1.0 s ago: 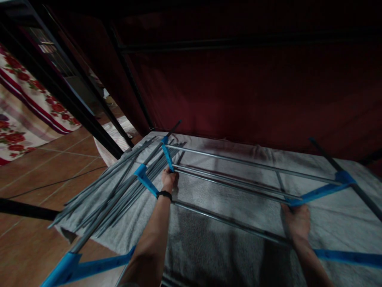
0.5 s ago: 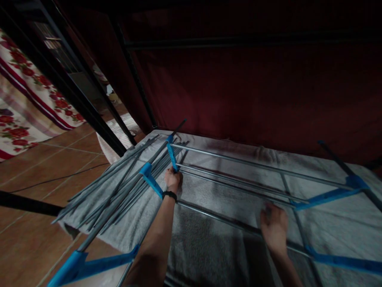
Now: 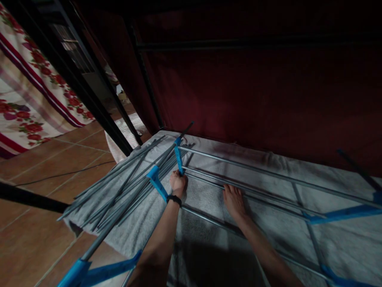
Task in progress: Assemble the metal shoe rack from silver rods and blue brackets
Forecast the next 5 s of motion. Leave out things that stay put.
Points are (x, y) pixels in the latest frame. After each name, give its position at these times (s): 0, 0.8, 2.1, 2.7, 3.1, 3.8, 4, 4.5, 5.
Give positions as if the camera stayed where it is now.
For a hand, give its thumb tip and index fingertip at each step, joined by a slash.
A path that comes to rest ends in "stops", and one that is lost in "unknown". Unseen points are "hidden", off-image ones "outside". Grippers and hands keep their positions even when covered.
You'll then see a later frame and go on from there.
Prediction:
shoe rack frame of silver rods and blue brackets: (239, 205) (239, 204) (245, 211) (235, 210) (238, 211) (241, 206) stops
right hand: (226, 193)/(223, 187) (225, 192)/(222, 189) (229, 193)/(225, 189) (298, 233)/(293, 222) (317, 236)/(324, 223) (320, 235)/(318, 219) (318, 232)/(315, 218) (314, 230)/(312, 216) (312, 229)/(309, 217)

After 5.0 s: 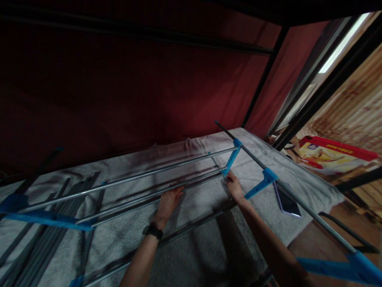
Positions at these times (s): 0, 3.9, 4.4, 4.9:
shoe rack frame of silver rods and blue brackets: (182, 207) (176, 216) (178, 216) (177, 222)
left hand: (181, 193)/(184, 188) outside outside outside
right hand: (228, 182)/(224, 174) (244, 212)/(245, 199) unknown

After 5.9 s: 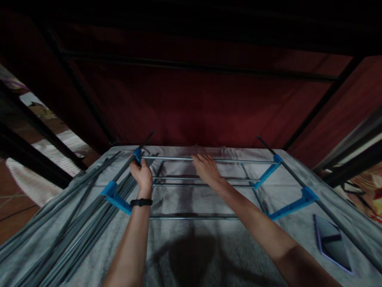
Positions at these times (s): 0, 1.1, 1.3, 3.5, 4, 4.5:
shoe rack frame of silver rods and blue brackets: (203, 199) (202, 202) (202, 203) (207, 199) (210, 200) (211, 206)
right hand: (196, 162)/(191, 159) (193, 164)/(191, 161) (194, 164)/(192, 162) (287, 165)/(285, 166) (283, 162)/(283, 165) (278, 165)/(283, 163)

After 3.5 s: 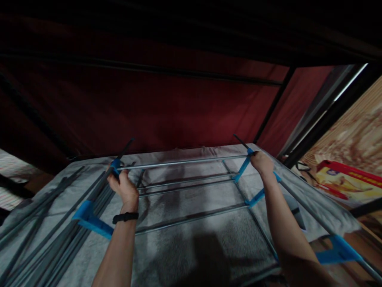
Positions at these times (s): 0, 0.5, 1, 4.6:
shoe rack frame of silver rods and blue brackets: (191, 201) (194, 200) (195, 209) (193, 209)
left hand: (123, 170)/(120, 165) (114, 169)/(119, 168) (116, 174)/(118, 169) outside
right hand: (254, 156)/(254, 157) (252, 154)/(252, 156) (248, 157)/(252, 155) (217, 217)/(212, 212)

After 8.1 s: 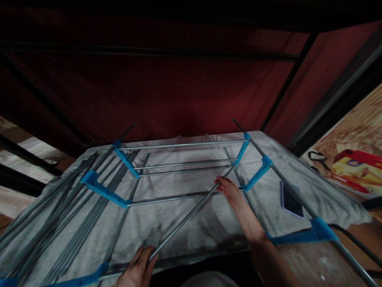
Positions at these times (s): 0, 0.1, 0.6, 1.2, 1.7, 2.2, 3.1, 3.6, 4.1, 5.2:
silver metal rod: (188, 217) (187, 212) (183, 185) (179, 170) (181, 164) (181, 163) (188, 158) (185, 158) (184, 160) (180, 158)
left hand: (150, 259)/(156, 252) (157, 243)/(162, 236) (173, 193)/(174, 189) (167, 175)/(170, 172) (166, 170)/(171, 165) (167, 168)/(171, 164) (167, 164)/(175, 159) (171, 162)/(176, 157) (172, 162)/(174, 156) (130, 164)/(127, 157)
right hand: (219, 179)/(217, 179) (221, 176)/(218, 176) (222, 161)/(222, 162) (219, 156)/(219, 156) (219, 155)/(219, 155) (218, 154)/(218, 154) (218, 158)/(216, 158) (197, 158)/(193, 157) (157, 162)/(151, 158) (129, 164)/(129, 161)

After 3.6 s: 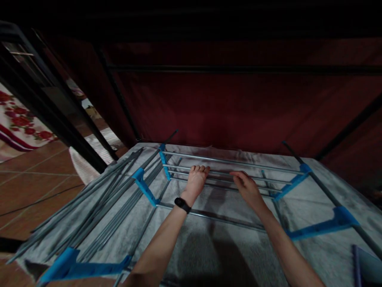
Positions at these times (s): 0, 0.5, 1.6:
left hand: (204, 174)/(210, 169) (205, 173)/(207, 167) (168, 166)/(167, 158)
right hand: (235, 177)/(230, 175) (192, 171)/(186, 165) (168, 165)/(168, 163)

